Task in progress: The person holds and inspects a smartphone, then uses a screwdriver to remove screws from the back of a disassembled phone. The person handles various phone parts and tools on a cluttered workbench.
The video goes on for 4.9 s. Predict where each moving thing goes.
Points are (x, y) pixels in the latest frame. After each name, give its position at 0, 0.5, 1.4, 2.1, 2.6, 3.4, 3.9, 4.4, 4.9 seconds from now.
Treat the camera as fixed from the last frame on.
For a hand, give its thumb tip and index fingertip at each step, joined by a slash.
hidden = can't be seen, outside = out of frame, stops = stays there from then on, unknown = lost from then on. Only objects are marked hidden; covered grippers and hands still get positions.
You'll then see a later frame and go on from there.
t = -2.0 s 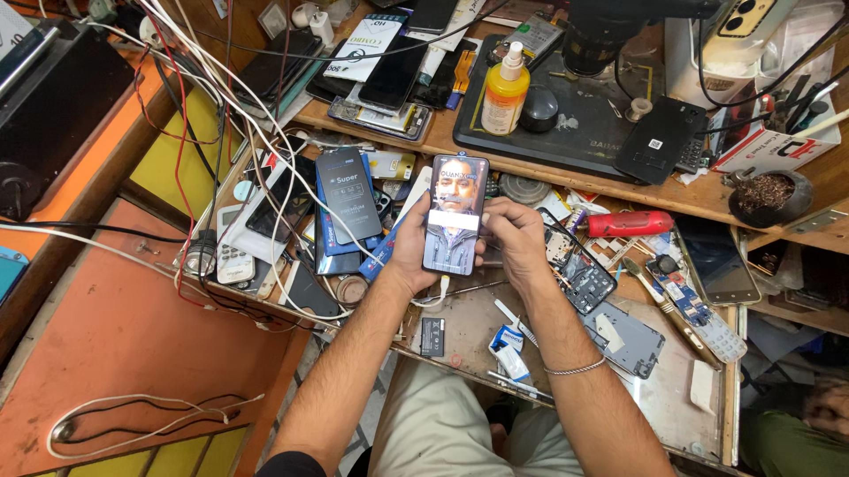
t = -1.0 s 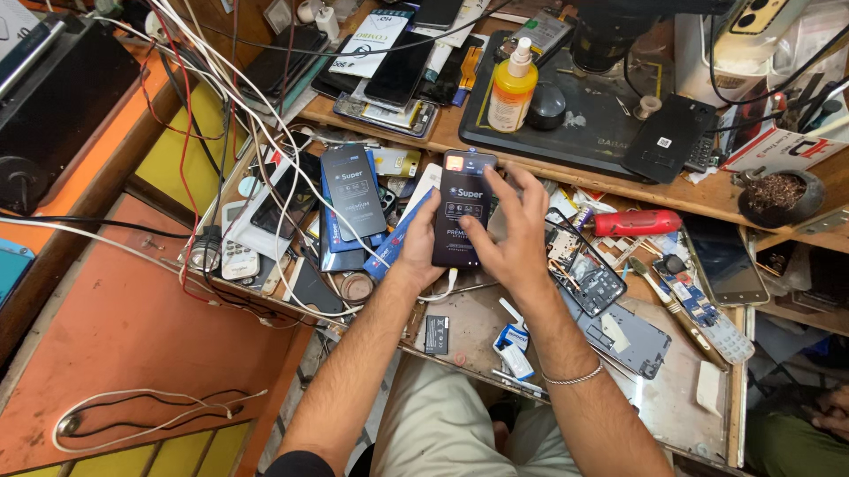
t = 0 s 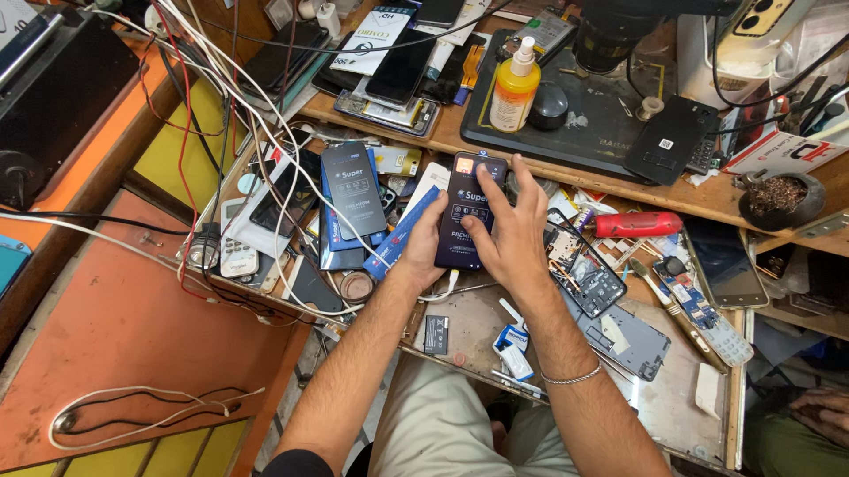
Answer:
smartphone chassis with orange flex cable: (471, 212) (442, 194) (415, 185) (416, 173) (453, 183) (472, 238) (473, 238) (471, 235) (476, 252)
phone display panel with teal backing: (471, 212) (442, 194) (415, 185) (416, 173) (451, 180) hidden hidden hidden hidden
white charging cable: (452, 286) (453, 270) (435, 296) hidden hidden hidden hidden hidden hidden
left hand: (442, 193)/(476, 192) (408, 185)/(459, 183) (394, 180)/(433, 171) (401, 169)/(415, 153) (459, 199)/(454, 179) (449, 205)/(501, 227) (448, 211)/(506, 214) (447, 204)/(508, 207) (461, 217)/(503, 231)
right hand: (464, 220)/(481, 169) (486, 203)/(498, 199) (439, 243)/(452, 246) (477, 207)/(468, 213) (467, 234)/(470, 209) (496, 231)/(505, 215) (545, 206)/(552, 206) (564, 230)/(574, 221) (496, 226)/(501, 221)

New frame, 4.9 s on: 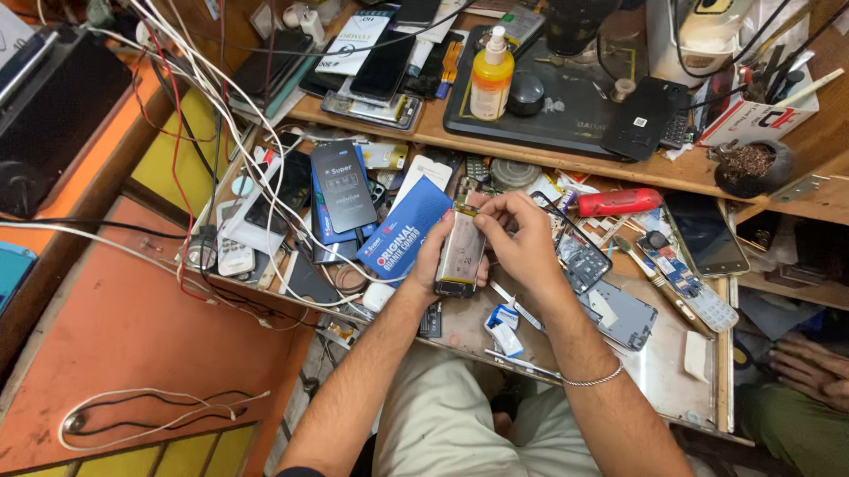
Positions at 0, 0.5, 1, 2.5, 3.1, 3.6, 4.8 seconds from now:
smartphone chassis with orange flex cable: (462, 245) (465, 244) (429, 222) (433, 212) (409, 219) (435, 225) (472, 248)
white phone battery with yellow edges: (460, 250) (464, 254) (431, 227) hidden (485, 233) (483, 243) hidden
left hand: (445, 211)/(487, 223) (456, 218)/(489, 239) (400, 195)/(454, 189) (452, 216)/(434, 196) (384, 198)/(418, 184) (402, 198)/(464, 195) (471, 226)/(492, 255)
right hand: (479, 218)/(483, 214) (483, 222)/(491, 221) (456, 261)/(468, 258) (455, 266)/(456, 222) (490, 242)/(499, 204) (482, 255)/(495, 228) (488, 234)/(497, 232)

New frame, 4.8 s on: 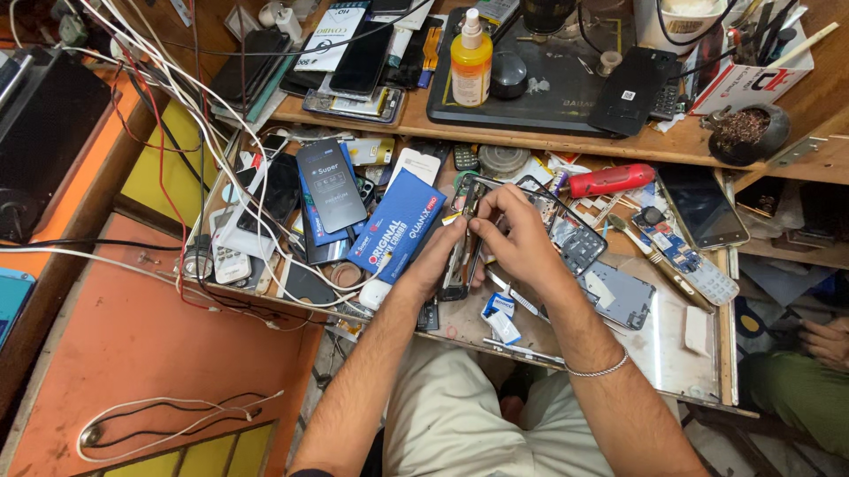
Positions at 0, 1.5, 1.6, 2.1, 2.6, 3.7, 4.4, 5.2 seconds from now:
smartphone chassis with orange flex cable: (462, 238) (432, 197) (434, 196) (454, 210) (459, 213) (493, 181) (479, 201) (483, 213)
phone display panel with teal backing: hidden hidden hidden (440, 208) (441, 208) (447, 218) (446, 218) (409, 209)
left hand: (459, 216)/(484, 244) (438, 210)/(426, 179) (436, 213)/(432, 183) (450, 224)/(445, 184) (449, 229)/(449, 182) (428, 202)/(462, 195) (456, 226)/(420, 184) (403, 208)/(391, 168)
right hand: (475, 223)/(485, 221) (447, 249)/(453, 209) (450, 247)/(453, 209) (460, 257)/(462, 195) (459, 264)/(463, 201) (485, 219)/(492, 181) (471, 238)/(491, 180) (475, 253)/(495, 194)

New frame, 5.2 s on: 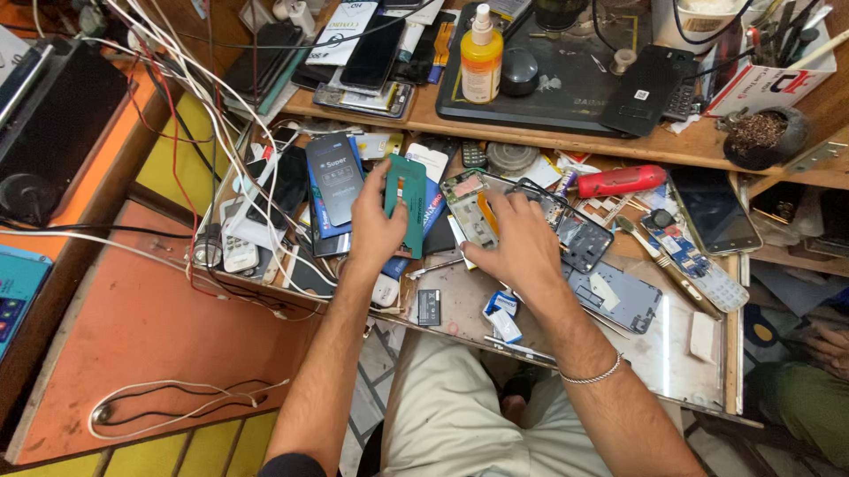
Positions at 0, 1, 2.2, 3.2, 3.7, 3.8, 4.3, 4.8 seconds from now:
smartphone chassis with orange flex cable: (474, 212) (472, 222) (472, 222) (472, 222) (471, 231) (470, 230) (439, 218) (437, 223)
left hand: (398, 204)/(387, 164) (354, 206)/(338, 141) (341, 184)/(355, 159) (422, 222)/(403, 191) (443, 221)/(440, 197) (451, 227)/(444, 205) (433, 200)/(417, 185) (439, 202)/(440, 169)
right hand: (467, 251)/(489, 193) (534, 297)/(545, 271) (560, 340)/(557, 323) (528, 221)/(527, 213) (509, 241)/(518, 224) (495, 248)/(508, 225) (469, 265)/(469, 248) (474, 331)/(487, 302)

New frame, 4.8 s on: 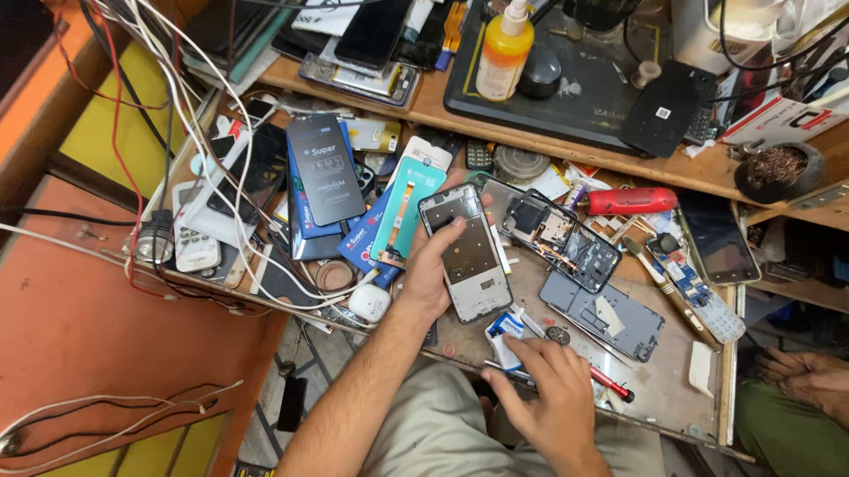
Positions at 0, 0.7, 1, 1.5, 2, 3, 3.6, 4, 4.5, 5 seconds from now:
smartphone chassis with orange flex cable: (466, 253) (463, 253) (462, 254) (460, 259) (469, 299) (437, 278) (432, 278) (448, 296) (485, 324) (487, 277)
crumpled blue and white glue tube: (505, 338) (551, 329) (587, 303) (595, 273) (568, 291) (497, 318) (497, 318) (497, 318) hidden hidden
slim silver craft knife: (507, 370) (507, 370) (507, 370) (507, 370) (507, 370) (507, 370) (517, 368) (522, 378) (690, 320) (579, 247)
left hand: (461, 222)/(460, 180) (462, 231)/(466, 182) (457, 223)/(467, 182) (389, 205)/(465, 178) (409, 223)/(505, 200) (372, 222)/(439, 195) (371, 222)/(434, 196) (397, 227)/(461, 208) (438, 239)/(510, 225) (458, 206)/(514, 203)
right hand: (491, 372)/(509, 340) (543, 350)/(547, 335) (593, 321)/(579, 310) (592, 292)/(595, 281) (569, 298)/(583, 282) (568, 315)/(572, 303) (525, 371)/(525, 360) (525, 388)/(533, 368) (646, 305)/(659, 304) (536, 237)/(553, 234)

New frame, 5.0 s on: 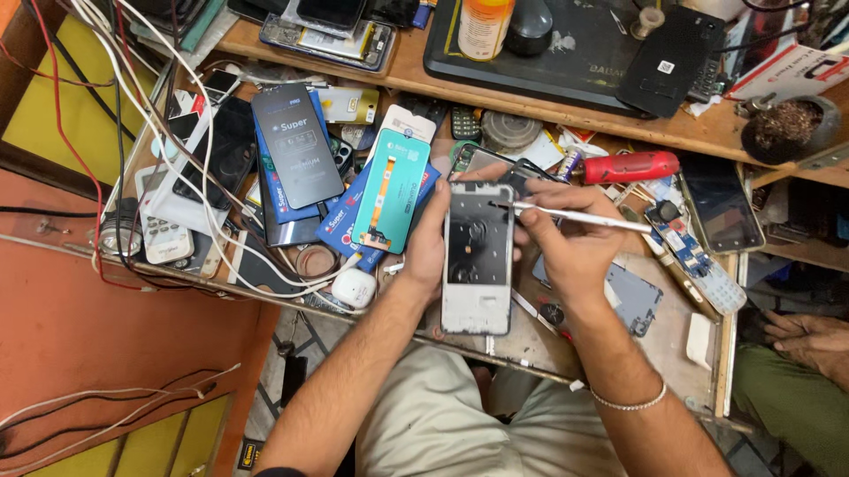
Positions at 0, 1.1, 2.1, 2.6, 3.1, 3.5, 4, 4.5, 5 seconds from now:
smartphone chassis with orange flex cable: (478, 258) (482, 275) (482, 273) (483, 274) (481, 273) (477, 281) (475, 284) (468, 289) (467, 288)
slim silver craft knife: (578, 216) (560, 212) (569, 212) (552, 219) (547, 219) (539, 219) (542, 219) (553, 211) (549, 217)
left hand: (443, 177)/(506, 170) (450, 193)/(512, 184) (449, 191)/(510, 183) (448, 192)/(511, 183) (426, 193)/(506, 175) (431, 194)/(521, 192) (430, 191)/(528, 192) (443, 184)/(532, 196) (439, 180)/(532, 192)
right hand: (531, 208)/(550, 204) (522, 215)/(542, 214) (530, 211)/(547, 207) (513, 222)/(531, 218) (508, 221)/(524, 215) (501, 225)/(516, 214) (503, 223)/(520, 218) (513, 221)/(526, 218) (508, 225)/(522, 219)

